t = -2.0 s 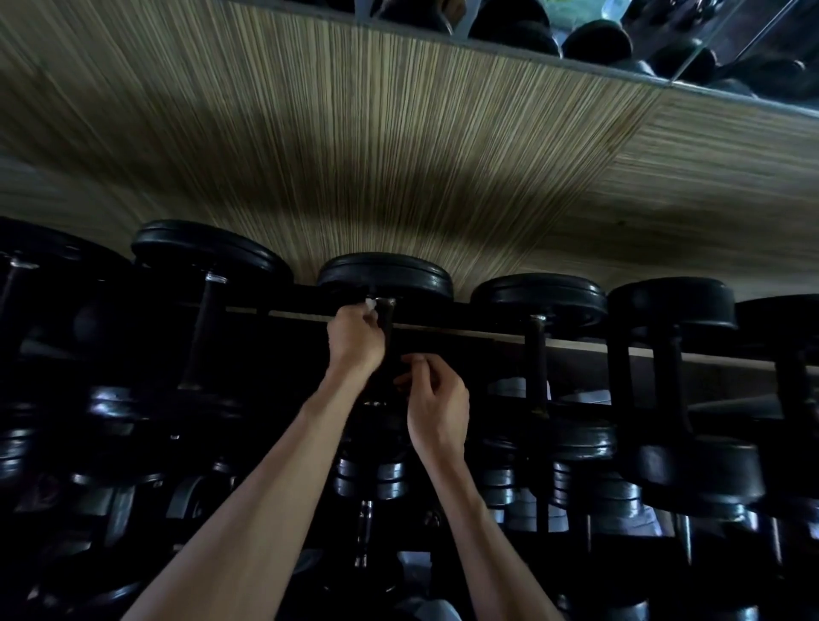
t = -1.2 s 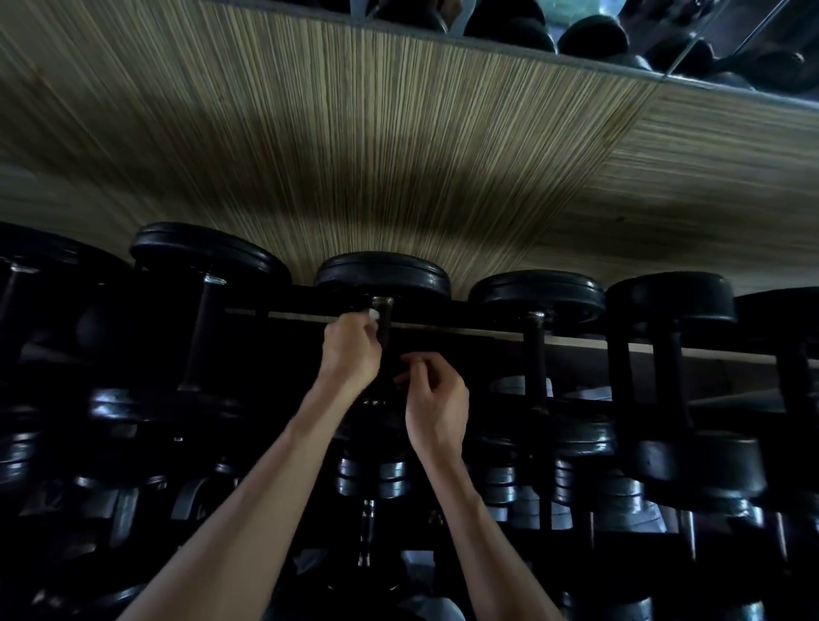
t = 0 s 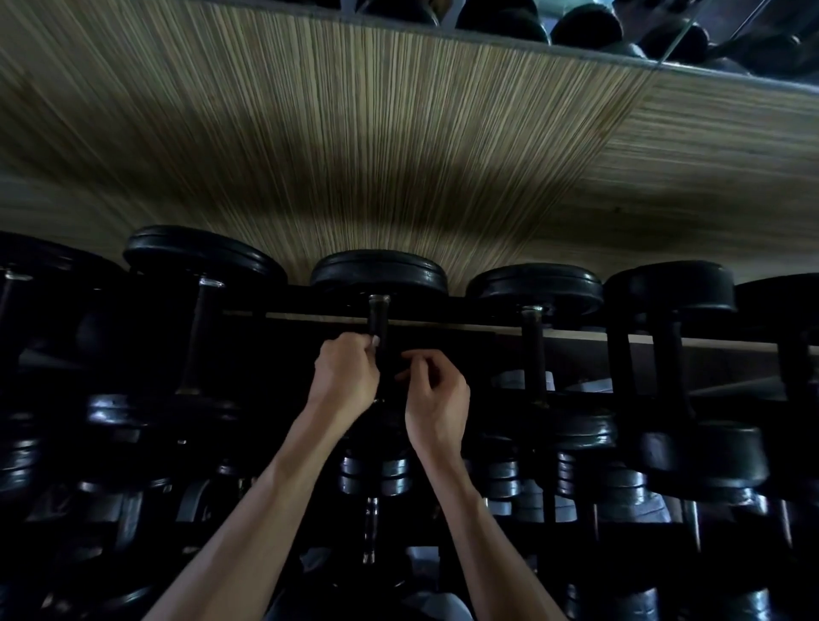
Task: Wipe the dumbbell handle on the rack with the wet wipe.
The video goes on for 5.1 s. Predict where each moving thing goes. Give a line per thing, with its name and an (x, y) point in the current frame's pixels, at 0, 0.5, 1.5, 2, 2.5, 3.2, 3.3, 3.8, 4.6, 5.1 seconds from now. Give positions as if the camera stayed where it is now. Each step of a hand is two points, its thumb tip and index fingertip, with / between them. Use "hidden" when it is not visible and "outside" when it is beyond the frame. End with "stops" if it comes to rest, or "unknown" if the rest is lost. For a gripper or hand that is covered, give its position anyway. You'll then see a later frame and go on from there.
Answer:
white wet wipe: (375, 341) (373, 343) (360, 369) (356, 376) (360, 370) (352, 382) (344, 387) (277, 405) (196, 373) (209, 363)
left hand: (369, 341)/(381, 355) (368, 345)/(375, 361) (359, 371)/(370, 386) (359, 375)/(364, 393) (364, 374)/(364, 394) (350, 376)/(360, 392) (336, 375)/(346, 391) (226, 398)/(234, 382) (108, 355)/(149, 353) (109, 355)/(146, 352)
right hand: (421, 359)/(401, 356) (422, 358)/(402, 357) (420, 366)/(405, 362) (415, 384)/(400, 390) (422, 391)/(400, 398) (414, 390)/(399, 390) (391, 385)/(387, 375) (291, 408)/(296, 386) (210, 357)/(194, 370) (201, 359)/(201, 382)

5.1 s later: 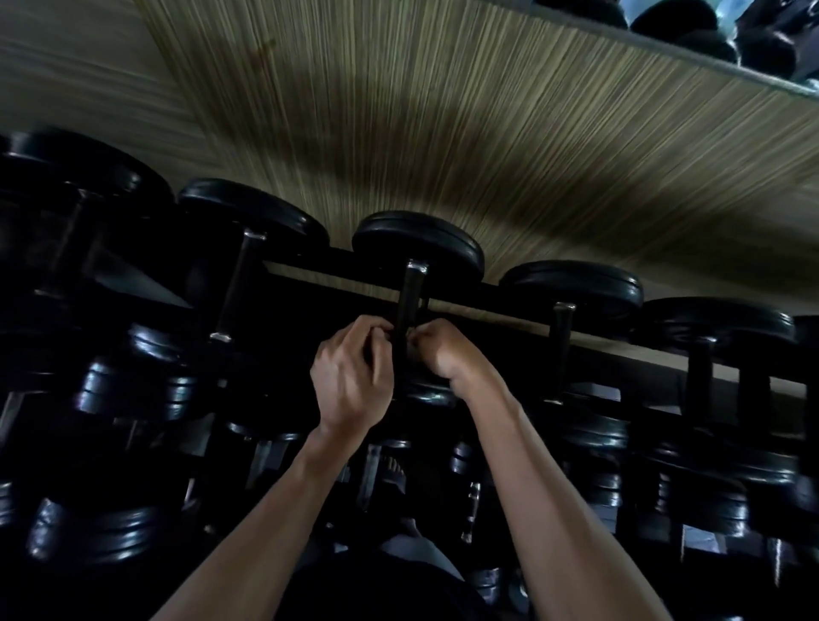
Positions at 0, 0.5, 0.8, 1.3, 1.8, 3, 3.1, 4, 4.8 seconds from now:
white wet wipe: (411, 342) (414, 351) (408, 333) (410, 350) (409, 340) (416, 329) (417, 331) (417, 307) (424, 301)
left hand: (372, 326)/(388, 327) (371, 327)/(388, 330) (363, 335)/(382, 344) stops
right hand: (406, 337)/(401, 358) (416, 346)/(406, 364) (401, 338)/(396, 357) (406, 332)/(400, 361) (408, 341)/(402, 358) (421, 321)/(407, 327) (417, 321)/(403, 326) (417, 305)/(408, 326) (425, 292)/(416, 307)

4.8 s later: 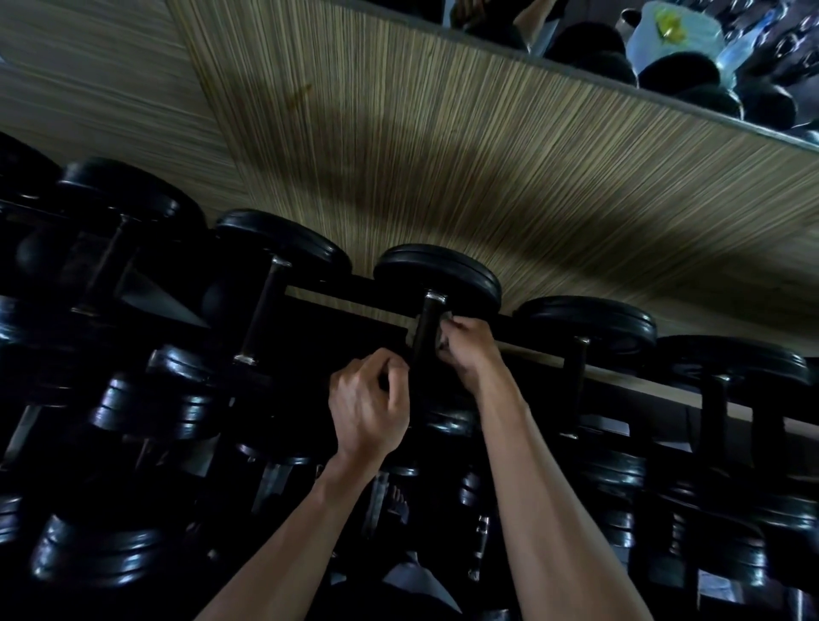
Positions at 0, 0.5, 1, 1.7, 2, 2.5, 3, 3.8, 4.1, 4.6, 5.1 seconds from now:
white wet wipe: (443, 330) (447, 308) (444, 307) (446, 314) (429, 353) (397, 309) (429, 294) (421, 297) (430, 302) (427, 301) (424, 306)
left hand: (388, 360)/(406, 374) (388, 360)/(405, 374) (389, 360)/(407, 374) (393, 360)/(408, 371) (432, 359)/(418, 323) (390, 295)/(386, 300) (424, 301)/(441, 313) (427, 304)/(426, 301) (430, 310)/(431, 290) (425, 308)/(439, 322) (422, 320)/(426, 290)
right hand: (443, 322)/(435, 336) (442, 307)/(423, 318) (442, 307)/(430, 316) (446, 310)/(436, 334) (449, 340)/(433, 335) (481, 366)/(457, 364) (476, 372)/(450, 368) stops

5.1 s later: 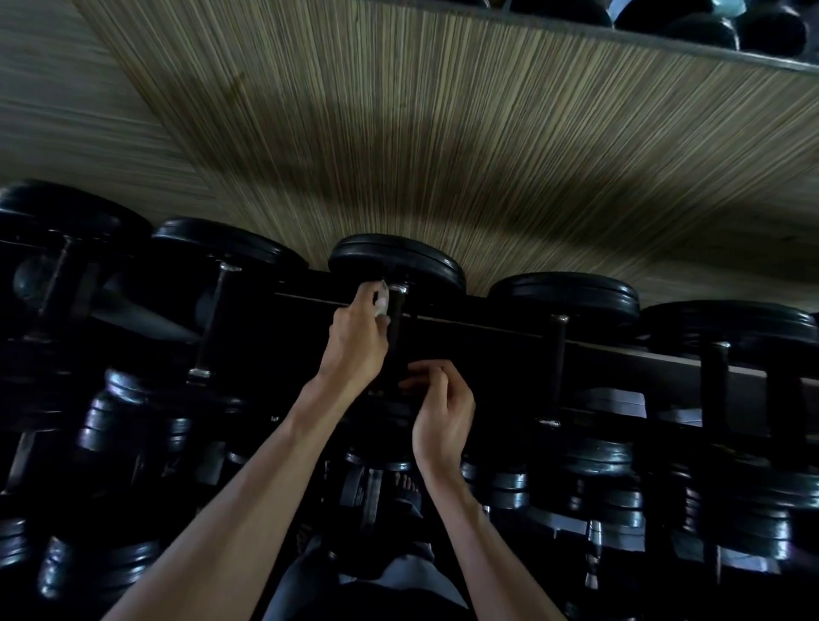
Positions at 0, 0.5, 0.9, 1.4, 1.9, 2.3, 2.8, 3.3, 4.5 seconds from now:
white wet wipe: (381, 301) (381, 304) (374, 309) (380, 314) (373, 326) (371, 335) (373, 343) (370, 357) (373, 368)
left hand: (380, 316)/(382, 283) (377, 315)/(387, 302) (375, 319)/(372, 289) (378, 327)/(387, 302) (379, 335)/(399, 330) (373, 345)/(395, 342) (364, 360)/(383, 359) (378, 349)/(382, 363) (375, 363)/(379, 369)

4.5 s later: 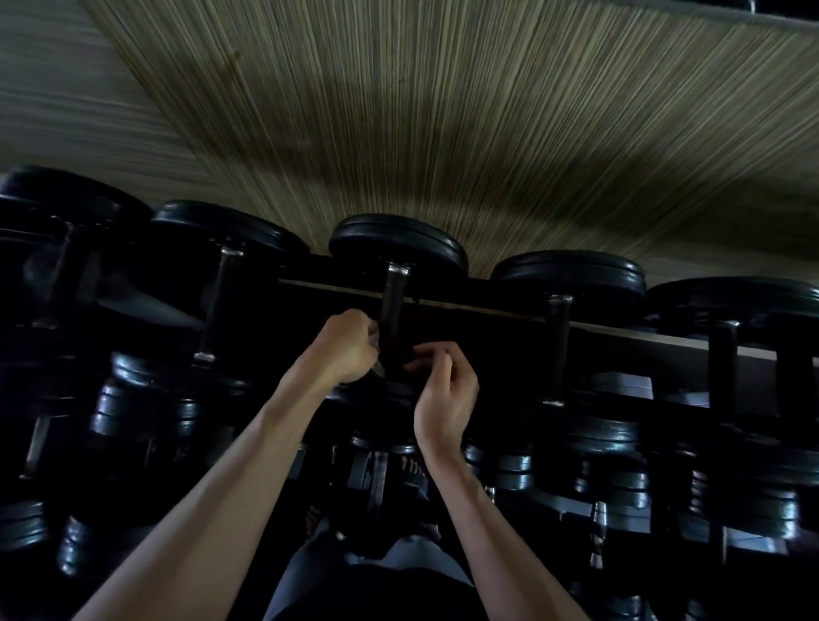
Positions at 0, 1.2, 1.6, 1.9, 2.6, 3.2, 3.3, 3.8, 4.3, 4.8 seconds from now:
white wet wipe: (375, 350) (366, 350) (351, 334) (279, 327) (223, 307) (233, 315) (233, 323) (227, 336) stops
left hand: (377, 345)/(381, 351) (361, 358)/(376, 361) (345, 335)/(362, 309) (270, 328)/(270, 307) (214, 293)/(225, 296) (181, 306)/(200, 297) (160, 308)/(177, 303) (146, 310)/(172, 311) (142, 312)/(167, 313) (141, 312)/(165, 315)
right hand: (441, 356)/(413, 352) (440, 355)/(413, 353) (369, 343)/(376, 309) (306, 317)/(316, 316) (226, 308)/(222, 299) (239, 313)/(237, 308) (240, 317)/(237, 316) (226, 338)/(218, 344) (226, 336)/(214, 341) (220, 325)/(214, 336)

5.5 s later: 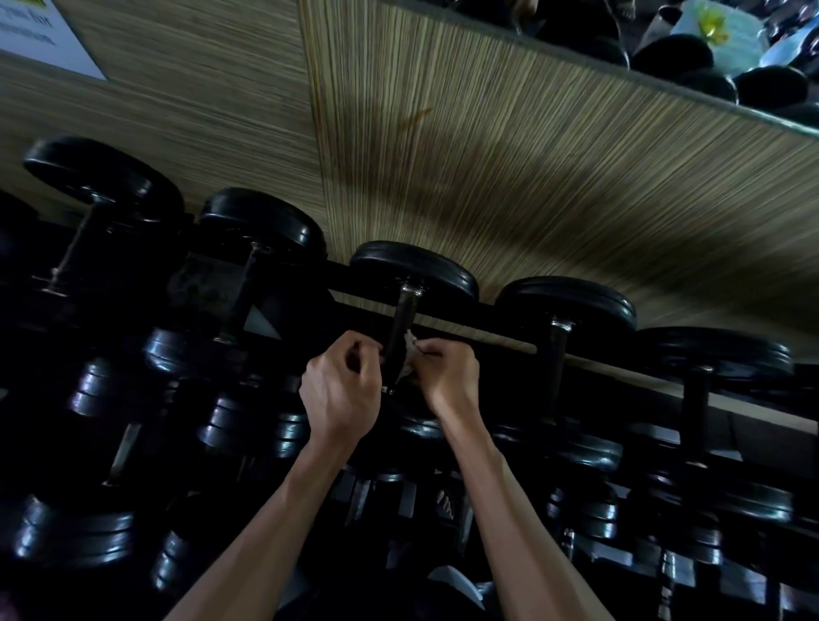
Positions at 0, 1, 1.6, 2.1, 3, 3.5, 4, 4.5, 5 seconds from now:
white wet wipe: (409, 353) (416, 329) (419, 310) (425, 303) (417, 298) (422, 307) (419, 338) (410, 297) (409, 292)
left hand: (360, 343)/(380, 347) (363, 343)/(381, 349) (363, 344)/(381, 347) (364, 343)/(380, 349) (364, 342)/(381, 349) (367, 342)/(381, 350) (426, 324)/(426, 311) (407, 300)/(407, 295) (408, 300)/(409, 291)
right hand: (409, 350)/(401, 353) (419, 327)/(409, 339) (428, 308)/(421, 310) (425, 309)/(423, 303) (428, 310)/(415, 327) (427, 306)/(413, 320) (434, 331)/(430, 323) (428, 354)/(413, 353) (430, 355)/(414, 353)

